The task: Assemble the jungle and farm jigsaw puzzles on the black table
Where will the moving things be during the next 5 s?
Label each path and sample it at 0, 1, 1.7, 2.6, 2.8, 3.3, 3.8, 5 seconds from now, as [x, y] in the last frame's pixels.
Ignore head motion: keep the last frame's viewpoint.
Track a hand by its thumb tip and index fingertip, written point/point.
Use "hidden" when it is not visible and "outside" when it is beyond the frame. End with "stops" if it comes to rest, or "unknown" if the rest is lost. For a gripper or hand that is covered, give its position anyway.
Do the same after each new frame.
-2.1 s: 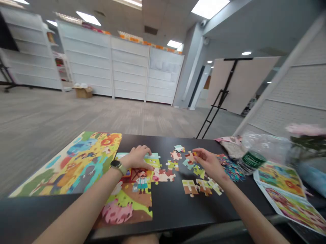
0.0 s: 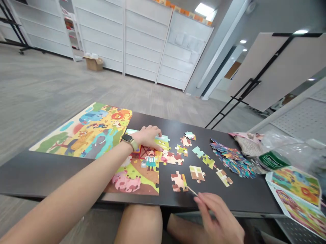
pink cow rear puzzle piece: [179, 182] [179, 178] [187, 170] stops
fence puzzle piece with grass and dirt: [192, 191] [166, 186] stops
fence corner puzzle piece: [197, 174] [197, 174] [203, 191] [186, 194] [185, 197] [208, 184] [216, 186] [216, 186]
white picket fence puzzle piece: [224, 178] [224, 178] [224, 178] [224, 178] [224, 178] [224, 178] [236, 198] [181, 191]
right hand: [198, 199]/[195, 196] [178, 193]/[170, 180] [208, 217]/[202, 195] [191, 208]/[185, 195] [194, 209]/[185, 200] [214, 199]/[210, 188] [241, 209]/[241, 204] [190, 190]/[183, 189]

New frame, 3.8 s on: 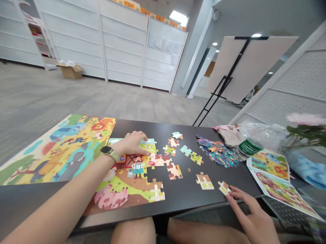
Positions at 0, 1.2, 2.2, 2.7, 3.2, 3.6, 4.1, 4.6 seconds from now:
fence corner puzzle piece: [205, 181] [205, 181] [198, 184] [194, 186] [187, 183] [182, 183] stops
white picket fence puzzle piece: [224, 188] [171, 194] [170, 190] stops
left hand: [149, 155]/[146, 143] [149, 155]/[146, 142] [149, 154]/[147, 143] [169, 185]/[174, 154] [169, 190]/[176, 155] stops
right hand: [228, 198]/[229, 193] [179, 192]/[172, 192] [196, 175]/[185, 164] [199, 192]/[191, 184] [193, 192]/[183, 182] [190, 191]/[178, 182] [191, 193]/[180, 187] [191, 192]/[180, 189]

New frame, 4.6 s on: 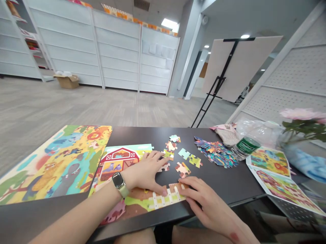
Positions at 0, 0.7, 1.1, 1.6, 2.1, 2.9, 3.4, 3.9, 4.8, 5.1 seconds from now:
pink cow rear puzzle piece: [183, 169] [182, 172] [185, 175] [182, 173] [178, 176] stops
green grass puzzle piece: [196, 161] [196, 161] [196, 161] [196, 161] [196, 161] [196, 162] [198, 161] [163, 178] hidden hidden
left hand: [168, 197]/[172, 159] [161, 166]/[161, 148] [161, 169]/[160, 151] [162, 183]/[163, 154] [162, 183]/[163, 154] [161, 182]/[164, 157] [161, 182]/[165, 161] [155, 165]/[160, 160] stops
right hand: [190, 198]/[179, 195] [191, 175]/[183, 167] [192, 179]/[185, 170] [189, 178]/[184, 174] [189, 184]/[179, 183] [198, 167]/[197, 159] [200, 167]/[200, 161] [163, 184]/[164, 183] [174, 148]/[173, 149] [175, 147]/[175, 141]

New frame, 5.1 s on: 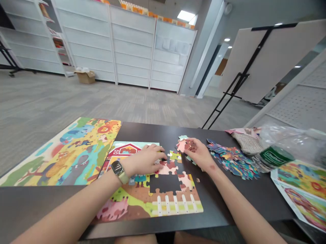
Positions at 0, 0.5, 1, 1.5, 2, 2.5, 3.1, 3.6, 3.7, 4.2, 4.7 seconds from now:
pink cow body puzzle piece: [185, 146] [179, 170] [178, 178] [178, 177] [183, 182] [186, 186] [181, 186] stops
brown spotted cow puzzle piece: [189, 141] [189, 141] [189, 141] [189, 141] [189, 141] [189, 141] [193, 147] [195, 148] [194, 147] [197, 144] [199, 146]
pale blue sky puzzle piece: [183, 138] [183, 138] [183, 138] [183, 138] [183, 138] [183, 138] [187, 145] [189, 143] [189, 143] [185, 145] [185, 145]
left hand: [162, 165]/[167, 161] [172, 167]/[180, 160] [170, 175]/[169, 175] [169, 172]/[167, 175] [174, 184]/[175, 181] [178, 192]/[174, 194] [176, 201]/[167, 196] [177, 203]/[171, 194] [177, 202]/[173, 196] [179, 200]/[174, 201] [167, 182]/[175, 172]
right hand: [185, 148]/[185, 141] [179, 158]/[175, 151] [181, 154]/[178, 152] [181, 154]/[178, 153] [183, 151]/[179, 149] [203, 140]/[198, 133] [192, 149]/[191, 142] [195, 149]/[194, 142] [198, 149]/[195, 141] [201, 146]/[198, 141] [191, 169]/[185, 166]

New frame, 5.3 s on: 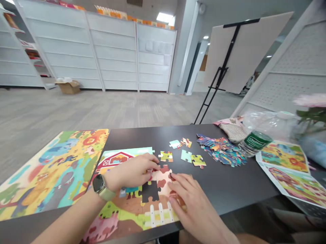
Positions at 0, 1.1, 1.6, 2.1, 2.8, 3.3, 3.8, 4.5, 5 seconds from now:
green grass puzzle piece: [198, 161] [198, 161] [198, 161] [198, 161] [198, 161] [198, 161] [195, 157] stops
brown spotted cow puzzle piece: [186, 142] [186, 142] [186, 142] [156, 172] [153, 180] [157, 161] [142, 155] [138, 154] [138, 154]
left hand: [151, 173]/[162, 173] [155, 154]/[158, 155] [139, 173]/[145, 154] [143, 173]/[147, 154] [142, 172]/[147, 154] [150, 161]/[151, 154] [139, 156]/[144, 154] [135, 154]/[138, 154] [136, 154]/[139, 154]
right hand: [172, 197]/[165, 189] [192, 171]/[183, 167] [189, 146]/[187, 140] [162, 164]/[162, 163] [158, 176]/[149, 175] [159, 164]/[156, 158] [189, 160]/[190, 154] [201, 155]/[195, 146] [196, 162]/[196, 156]

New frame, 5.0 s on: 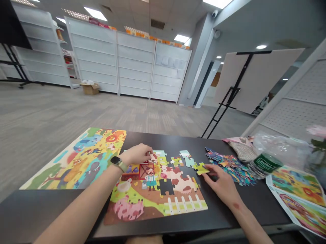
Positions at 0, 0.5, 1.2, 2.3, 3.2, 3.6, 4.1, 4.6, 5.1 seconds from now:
green grass puzzle piece: [201, 169] [173, 183] [163, 186] [135, 191] stops
teal puzzle piece: [190, 162] [190, 162] [190, 162] [190, 162] [190, 162] [190, 162] [190, 162] [198, 158] [200, 158]
brown spotted cow puzzle piece: [152, 157] [153, 158] [153, 158] [155, 159] [168, 176] [191, 173] [200, 167] [203, 166] [203, 166]
left hand: [151, 157]/[152, 157] [150, 157]/[153, 157] [151, 157]/[153, 158] [152, 157]/[154, 159] [163, 165]/[165, 167] [157, 160]/[159, 157] [156, 175]/[161, 159] stops
right hand: [204, 173]/[204, 168] [172, 192]/[170, 192] [172, 197]/[162, 196] [143, 208]/[132, 203] [174, 175]/[169, 172] [194, 168]/[189, 168] [202, 160]/[196, 161] [196, 162]/[197, 158] [201, 157]/[197, 157]

